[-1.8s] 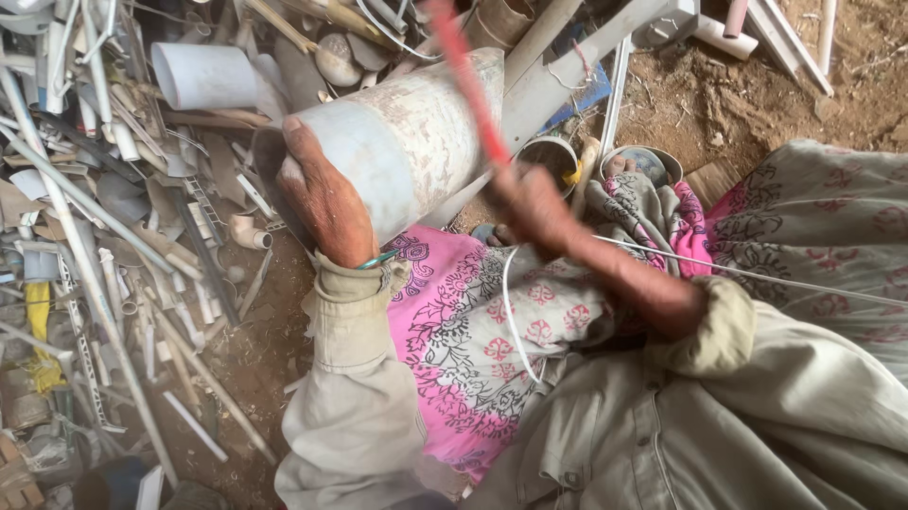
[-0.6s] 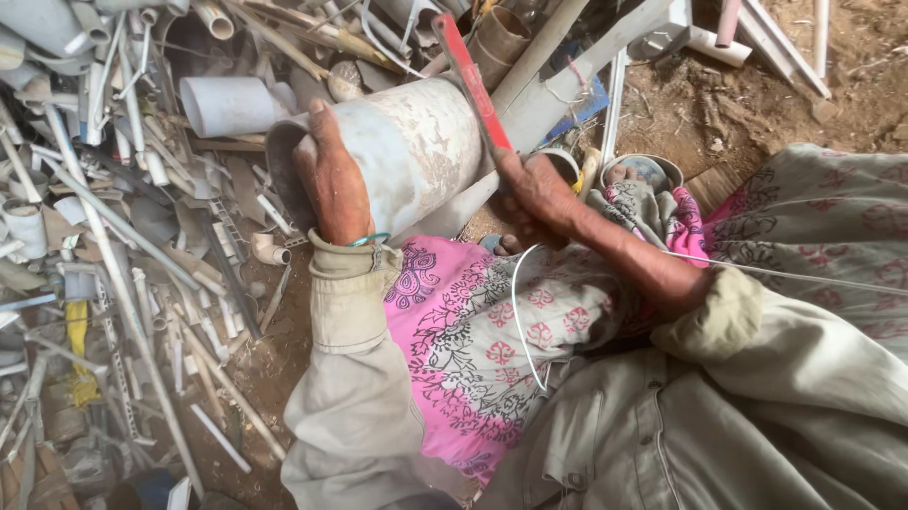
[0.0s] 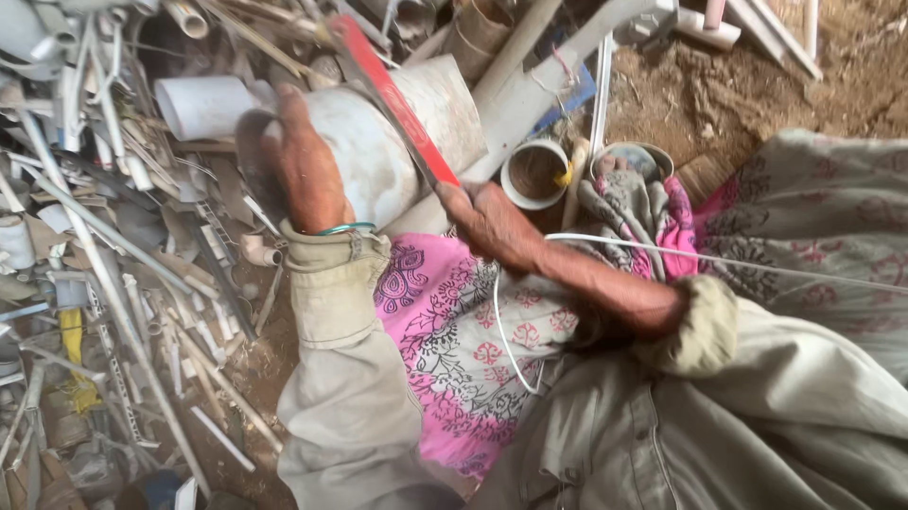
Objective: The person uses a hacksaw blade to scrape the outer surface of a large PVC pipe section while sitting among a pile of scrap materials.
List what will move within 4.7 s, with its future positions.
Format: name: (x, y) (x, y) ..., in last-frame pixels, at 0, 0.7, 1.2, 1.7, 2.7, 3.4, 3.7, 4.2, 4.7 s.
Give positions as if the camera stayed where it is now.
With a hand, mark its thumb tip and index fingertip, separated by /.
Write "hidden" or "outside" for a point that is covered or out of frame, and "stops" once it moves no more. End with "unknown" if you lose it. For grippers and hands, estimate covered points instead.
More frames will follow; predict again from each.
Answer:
large grey PVC pipe section: (369, 142) (373, 153) (375, 158) (382, 160) (382, 165) (375, 161) (371, 149) (376, 159) (377, 155)
red hacksaw blade: (396, 102) (423, 88) (448, 78) (426, 89) (457, 88) (445, 94) (397, 107) (431, 101) (427, 97)
left hand: (279, 94)/(294, 99) (299, 106)/(310, 116) (316, 103)/(338, 152) (327, 102)/(357, 135) (332, 97)/(357, 153) (305, 99)/(360, 134) (279, 100)/(286, 87) (276, 115)/(272, 89) (281, 107)/(281, 97)
right hand: (454, 195)/(464, 226) (457, 174)/(471, 217) (475, 155)/(483, 198) (465, 174)/(478, 214) (483, 163)/(496, 216) (478, 171)/(486, 211) (445, 203)/(456, 238) (458, 177)/(468, 217) (461, 185)/(465, 215)

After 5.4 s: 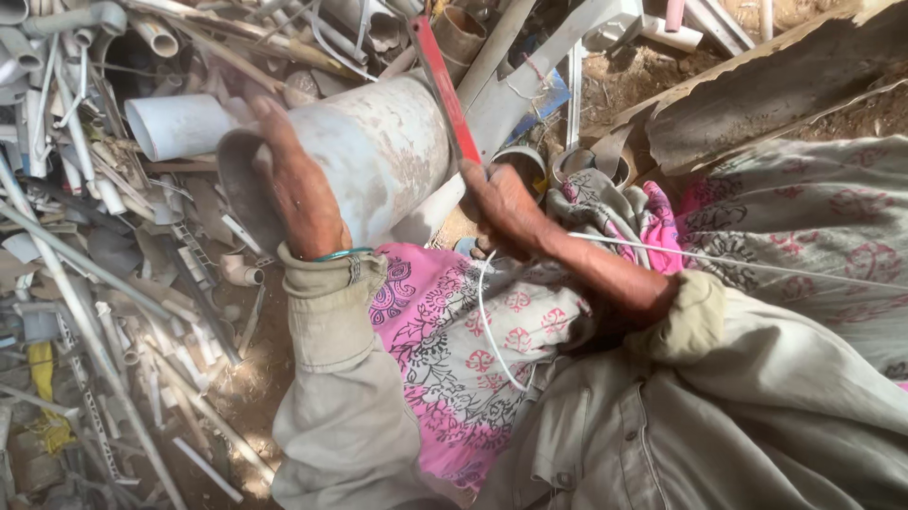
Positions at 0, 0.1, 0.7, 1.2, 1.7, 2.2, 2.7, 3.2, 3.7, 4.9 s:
large grey PVC pipe section: (343, 163) (348, 150) (346, 156) (340, 163) (335, 157) (327, 149) (329, 154) (338, 158) (378, 157) (384, 157)
red hacksaw blade: (447, 91) (394, 105) (417, 105) (442, 90) (354, 132) (388, 116) (424, 108) (434, 112) (473, 112) (395, 105)
left hand: (260, 108)/(265, 94) (259, 104)/(276, 97) (262, 113)/(254, 95) (251, 107)/(267, 125) (213, 121)/(243, 99) (206, 110)/(218, 106) (249, 117)/(264, 159) (265, 121)/(258, 105) (402, 127)/(386, 137) (317, 133)/(305, 127)
right hand: (466, 162)/(465, 199) (428, 192)/(439, 226) (457, 188)/(468, 224) (468, 162)/(480, 205) (426, 223)/(436, 192) (459, 196)/(474, 198) (457, 179)/(469, 189) (461, 186)/(471, 191) (484, 188)/(503, 186) (467, 196)/(473, 162)

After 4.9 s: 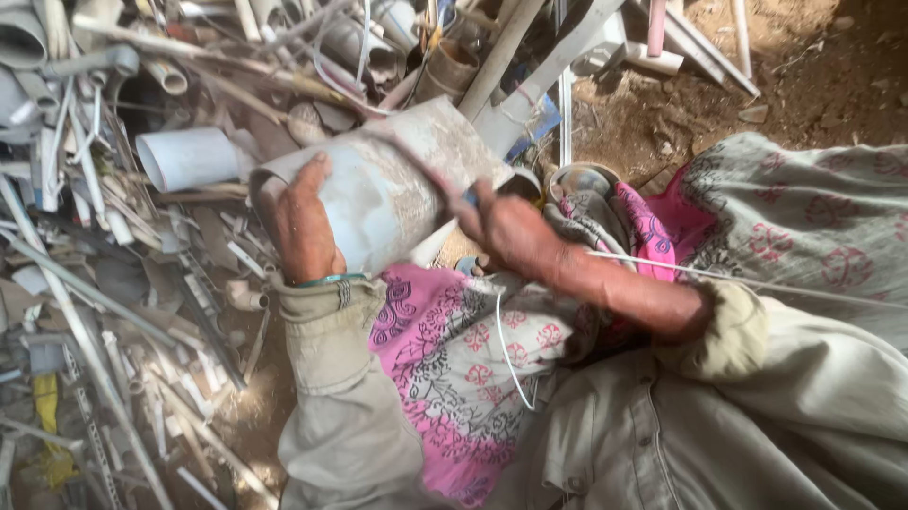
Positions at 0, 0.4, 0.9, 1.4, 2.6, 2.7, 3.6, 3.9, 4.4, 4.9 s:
red hacksaw blade: (390, 135) (374, 158) (447, 128) (374, 148) (432, 135) (359, 169) (374, 147) (341, 162) (459, 111) (419, 146)
left hand: (315, 164)/(304, 159) (326, 166)/(332, 156) (333, 169)/(327, 166) (332, 163)/(341, 163) (287, 150)/(296, 148) (280, 149)/(285, 145) (286, 156)/(309, 148) (289, 153)/(319, 161) (283, 153)/(294, 143) (285, 150)/(285, 147)
right hand: (462, 219)/(467, 187) (458, 233)/(477, 226) (480, 181)/(496, 185) (461, 225)/(475, 226) (480, 201)/(478, 187) (441, 250)/(458, 239) (448, 217)/(477, 209) (439, 245)/(463, 226) (487, 169)/(511, 171) (479, 222)/(496, 221)

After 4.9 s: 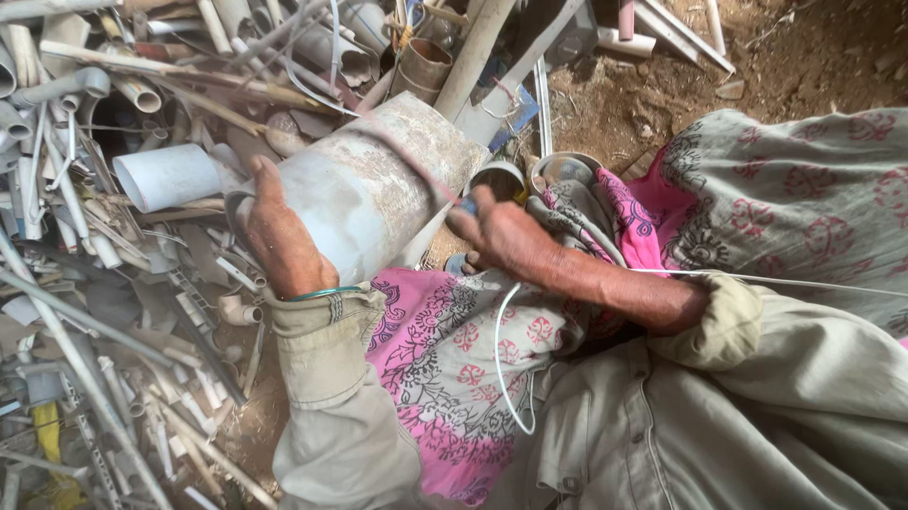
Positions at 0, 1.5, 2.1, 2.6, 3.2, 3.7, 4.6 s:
red hacksaw blade: (397, 144) (394, 130) (431, 124) (383, 140) (380, 130) (378, 107) (387, 128)
left hand: (254, 160)/(257, 156) (295, 168)/(305, 154) (290, 168)/(298, 152) (274, 173)/(285, 158) (252, 174)/(276, 167) (283, 168)/(303, 159) (285, 176)/(289, 164)
right hand: (463, 218)/(481, 215) (449, 199)/(462, 189) (477, 192)/(499, 185) (465, 226)/(483, 218) (440, 213)/(459, 207) (438, 186)/(465, 183) (437, 204)/(441, 187)

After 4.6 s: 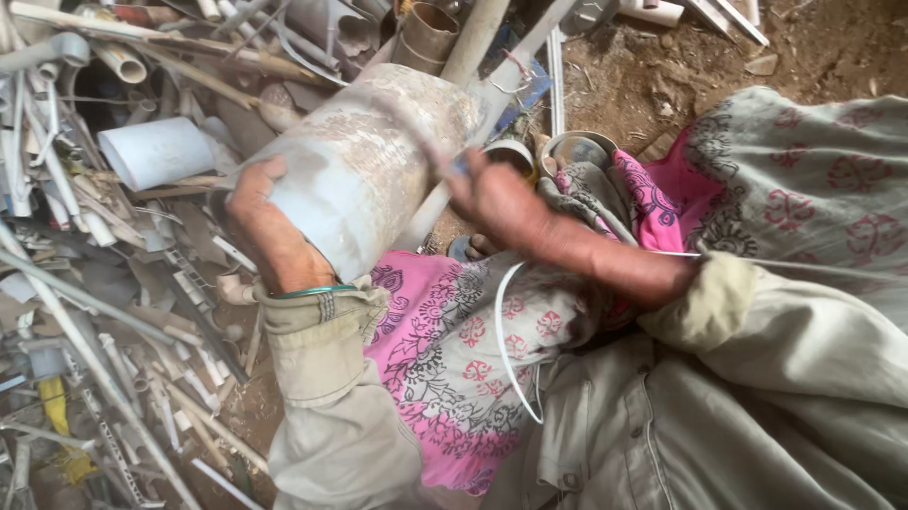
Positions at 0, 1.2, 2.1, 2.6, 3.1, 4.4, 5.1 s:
large grey PVC pipe section: (357, 167) (347, 168) (352, 169) (368, 168) (359, 167) (357, 160) (335, 160)
red hacksaw blade: (380, 108) (327, 131) (409, 89) (319, 123) (372, 108) (335, 109) (322, 117)
left hand: (272, 164)/(276, 150) (277, 163)/(283, 153) (268, 143)/(303, 124) (271, 143)/(297, 126) (282, 159)/(274, 142) (233, 162)/(251, 140) (198, 178)/(214, 169)
right hand: (436, 188)/(440, 170) (425, 217)/(444, 207) (453, 150)/(480, 148) (412, 206)/(439, 192) (450, 184)/(450, 170) (431, 190)/(454, 178) (443, 196)/(428, 167)

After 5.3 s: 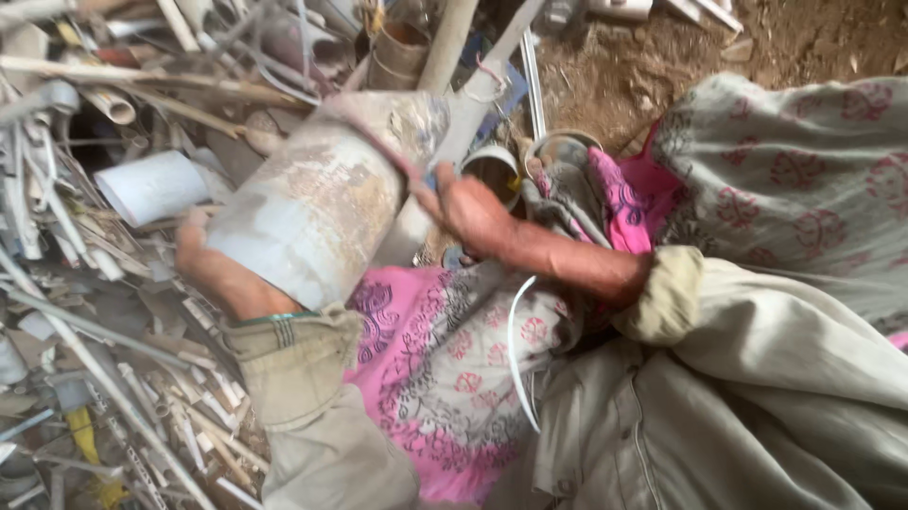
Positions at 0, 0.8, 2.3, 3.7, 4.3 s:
large grey PVC pipe section: (321, 195) (335, 205) (323, 191) (332, 177) (337, 190)
red hacksaw blade: (355, 125) (278, 162) (324, 149) (293, 161) (278, 155)
left hand: (192, 215)/(238, 188) (203, 214)/(231, 179) (223, 199)/(253, 184) (262, 199)/(228, 172) (286, 197)/(252, 162)
right hand: (415, 195)/(440, 187) (411, 241)/(436, 223) (417, 204)/(427, 185) (393, 231)/(423, 212) (392, 231)/(421, 213)

